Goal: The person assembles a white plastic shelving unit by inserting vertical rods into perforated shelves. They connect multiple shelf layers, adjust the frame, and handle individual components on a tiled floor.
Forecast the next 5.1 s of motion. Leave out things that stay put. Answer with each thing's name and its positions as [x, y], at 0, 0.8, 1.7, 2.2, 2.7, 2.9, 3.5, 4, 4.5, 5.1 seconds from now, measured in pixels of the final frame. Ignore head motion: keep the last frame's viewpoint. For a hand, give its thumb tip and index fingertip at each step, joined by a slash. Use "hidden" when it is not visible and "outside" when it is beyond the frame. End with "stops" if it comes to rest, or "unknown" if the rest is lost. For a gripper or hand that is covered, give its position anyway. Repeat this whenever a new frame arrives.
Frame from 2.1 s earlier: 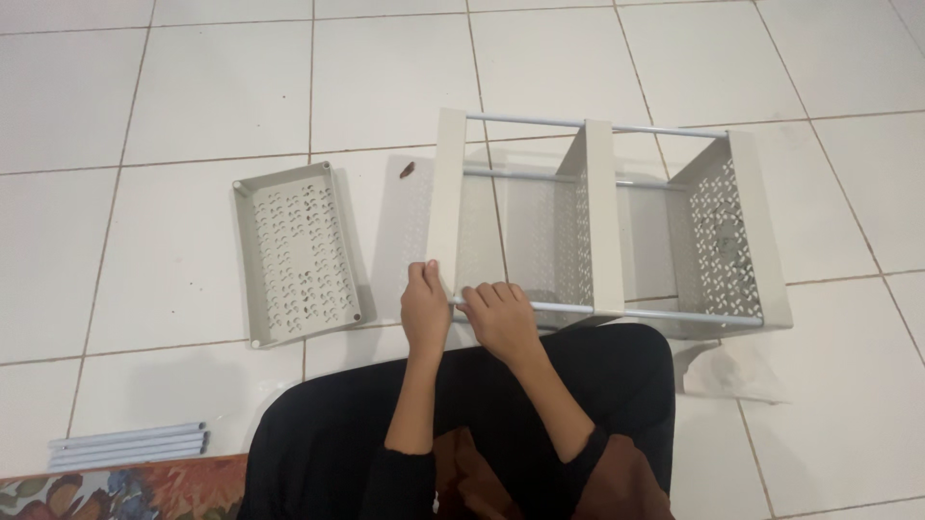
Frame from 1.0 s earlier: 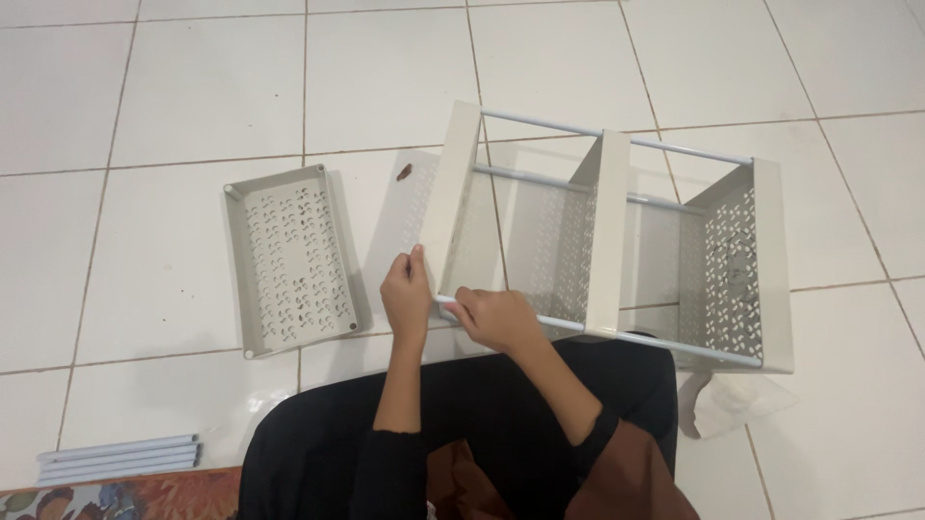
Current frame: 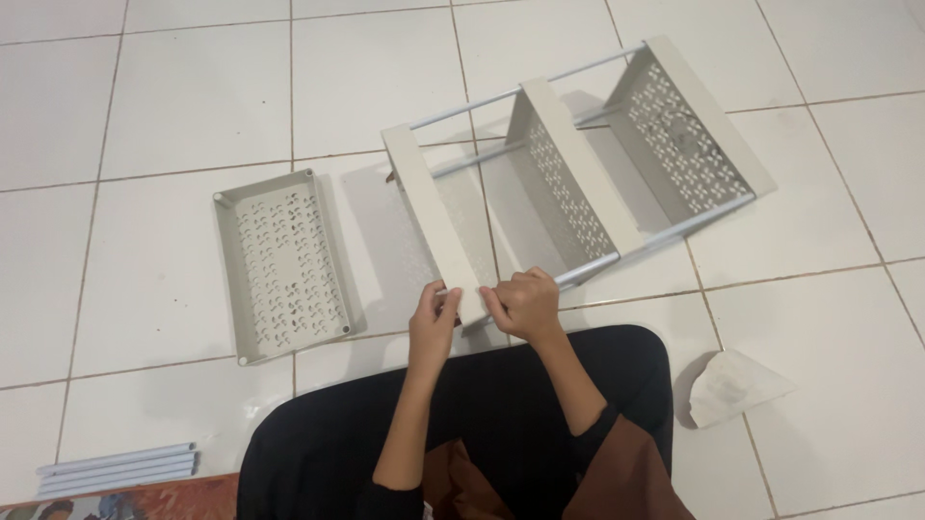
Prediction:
white plastic shelving unit: [614, 162] [604, 164] [551, 127] [523, 108] [482, 113] [455, 121] [418, 127] [411, 131] [295, 129] [298, 142]
perforated white shelf tray: [431, 224] [418, 227] [426, 255] [544, 277] [581, 263] [579, 264] [560, 257] [554, 265] [568, 266] [550, 246]
pale blue rod: [477, 159] [467, 162] [434, 176] [440, 222] [449, 254] [429, 257] hidden hidden [437, 299] [422, 302]
pale blue rod: hidden hidden [556, 274] [593, 220] [584, 189] [564, 185] [539, 185] [533, 193] [530, 166] [512, 176]
left hand: [456, 288]/[452, 286] [441, 284]/[442, 300] [396, 278]/[398, 252] [441, 316]/[454, 280] [442, 287]/[466, 252] [493, 303]/[486, 294] [470, 325]/[462, 310] [451, 292]/[437, 311] [376, 257]/[371, 273] [457, 304]/[457, 284]
right hand: [482, 288]/[501, 307] [471, 293]/[494, 312] [478, 300]/[473, 252] [557, 272]/[544, 241] [515, 303]/[502, 276] [507, 295]/[504, 289] [474, 304]/[473, 305] [463, 311]/[463, 311] [524, 322]/[519, 337] [486, 303]/[484, 294]

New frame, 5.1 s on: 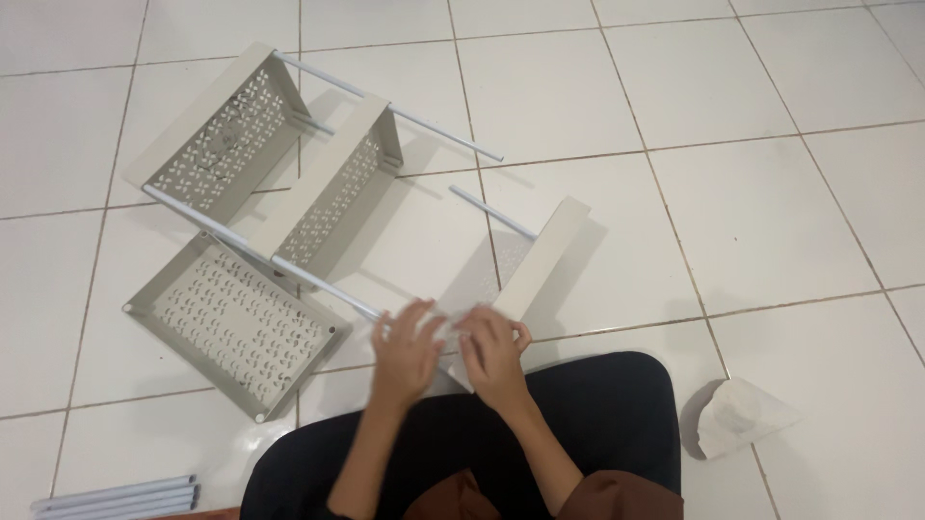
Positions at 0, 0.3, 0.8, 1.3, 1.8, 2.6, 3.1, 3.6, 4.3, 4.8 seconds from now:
perforated white shelf tray: [532, 282] [526, 294] [573, 303] [626, 282] [464, 330] [415, 318] [416, 332] [410, 328] [423, 314] [425, 314]
pale blue rod: [404, 339] [395, 341] [432, 317] [378, 278] [452, 322] [542, 376] [528, 439] [510, 449] [509, 421] [413, 448]
pale blue rod: [493, 212] [494, 218] [555, 225] [599, 55] [530, 138] [480, 208] [503, 237] [500, 235] [520, 260] [532, 264]
left hand: [439, 341]/[440, 320] [476, 360]/[468, 336] [481, 354]/[478, 344] [459, 332]/[477, 330] [409, 373]/[373, 353] [453, 390]/[414, 377] [421, 424]/[391, 398] [378, 393]/[371, 389] [405, 381]/[389, 374] [361, 420]/[393, 398]
right hand: [467, 339]/[466, 330] [508, 317]/[546, 285] [561, 315]/[584, 288] [640, 359]/[665, 301] [527, 362]/[527, 328] [487, 379]/[474, 377] [482, 432]/[468, 411] [464, 452]/[455, 427] [473, 421]/[467, 398] [424, 469]/[400, 454]

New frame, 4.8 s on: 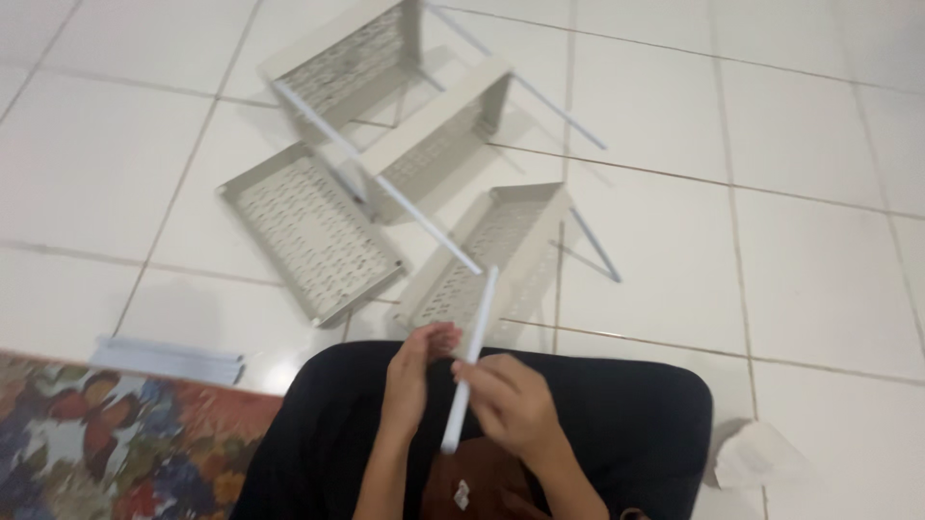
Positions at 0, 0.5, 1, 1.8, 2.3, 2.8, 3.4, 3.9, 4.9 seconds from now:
perforated white shelf tray: [484, 263] [484, 263] [484, 263] [484, 263] [484, 263] [484, 263] [514, 273] [516, 297] [562, 239]
pale blue rod: [471, 358] [200, 382] [158, 357] [173, 349] stops
pale blue rod: [596, 243] [596, 243] [596, 243] [596, 243] [596, 243] [596, 243] [631, 262] [658, 338] [576, 369]
left hand: [419, 330]/[447, 323] [222, 386]/[221, 377] [207, 366]/[186, 349] [222, 368]/[205, 345] [221, 364]/[199, 343] [453, 308]/[447, 277] [520, 307]/[504, 302] [500, 294]/[473, 311] [534, 244]/[517, 280]
right hand: [473, 383]/[460, 360] [287, 411]/[275, 386] [231, 347]/[219, 336] [236, 341]/[219, 335] [222, 332]/[205, 318] [464, 300]/[459, 287] [570, 301]/[576, 280] [636, 275]/[641, 266] [543, 315]/[549, 312]

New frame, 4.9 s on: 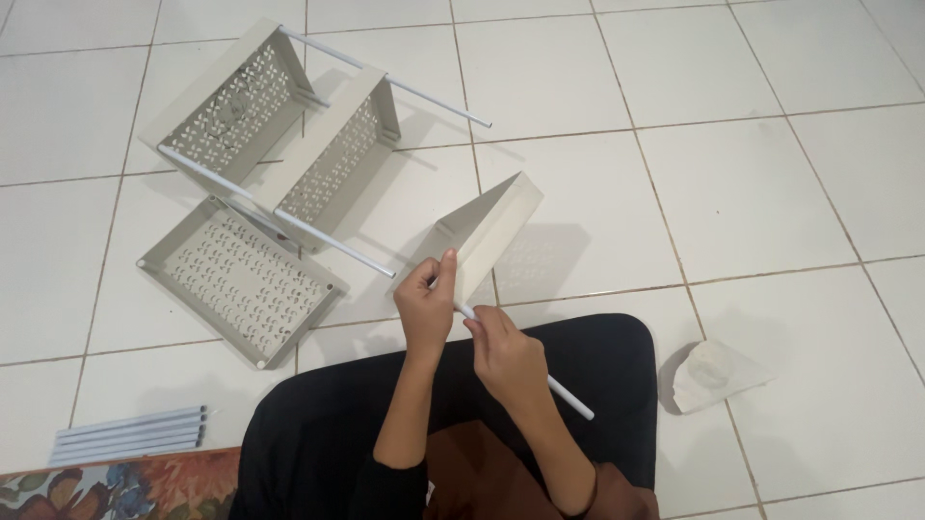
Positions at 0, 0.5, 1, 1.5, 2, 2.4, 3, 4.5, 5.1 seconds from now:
perforated white shelf tray: [474, 243] [479, 241] [479, 255] [452, 214] [437, 264] [433, 273] [407, 287] [407, 287] [436, 281]
pale blue rod: [523, 361] [499, 341] [489, 337] [494, 332] [536, 330] [443, 306] [141, 436] [129, 433] [129, 433]
left hand: [449, 254]/[441, 292] [457, 252]/[446, 280] [456, 259]/[453, 289] [405, 221]/[410, 241] [488, 339]/[478, 336] [481, 358]/[470, 346] [164, 438]/[150, 436] [330, 351]/[316, 333] [443, 326]/[402, 308]
right hand: [470, 320]/[477, 316] [476, 316]/[465, 331] [469, 323]/[462, 327] [486, 328]/[480, 334] [527, 329]/[528, 318] [485, 349]/[495, 341] [198, 444]/[180, 430] [369, 342]/[354, 337] [521, 298]/[519, 270]

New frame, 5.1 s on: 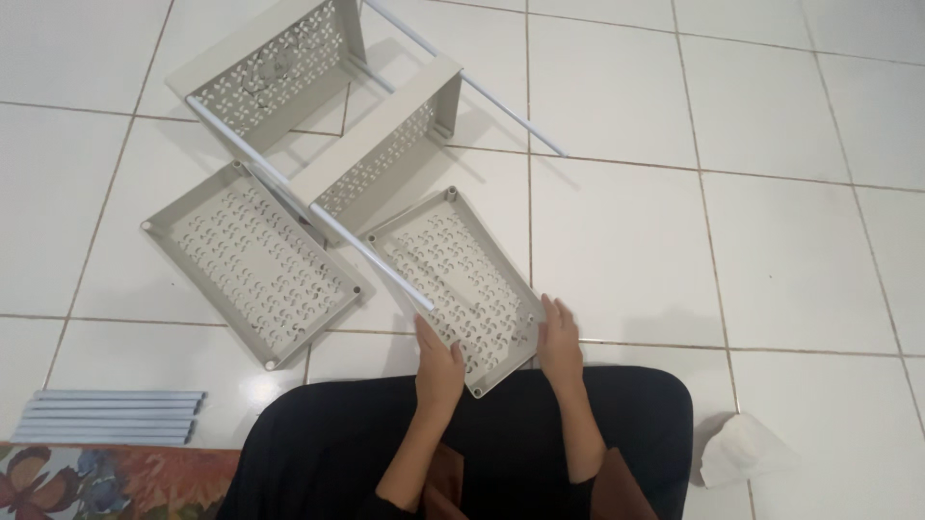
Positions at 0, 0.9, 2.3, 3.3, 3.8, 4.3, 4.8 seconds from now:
perforated white shelf tray: [455, 292] [453, 236] [5, 360] [100, 330] [114, 320] [86, 352] [43, 340]
perforated white shelf tray: [253, 264] [253, 264] [253, 264] [207, 230] [200, 208] [143, 230] [101, 215]
pale blue rod: [118, 397] [118, 397] [118, 397] [118, 397] [122, 393] [97, 417] [97, 417]
left hand: [457, 342]/[415, 315] [412, 352]/[375, 310] [41, 452]/outside [167, 416]/[131, 404] [164, 400]/[141, 390] [154, 423]/[131, 416] [242, 306]/[218, 280]
right hand: [542, 323]/[545, 294] [600, 343]/[609, 320] [197, 334]/[193, 320] [267, 320]/[236, 291] [271, 298]/[238, 269] [238, 308]/[197, 284] [365, 226]/[347, 208]

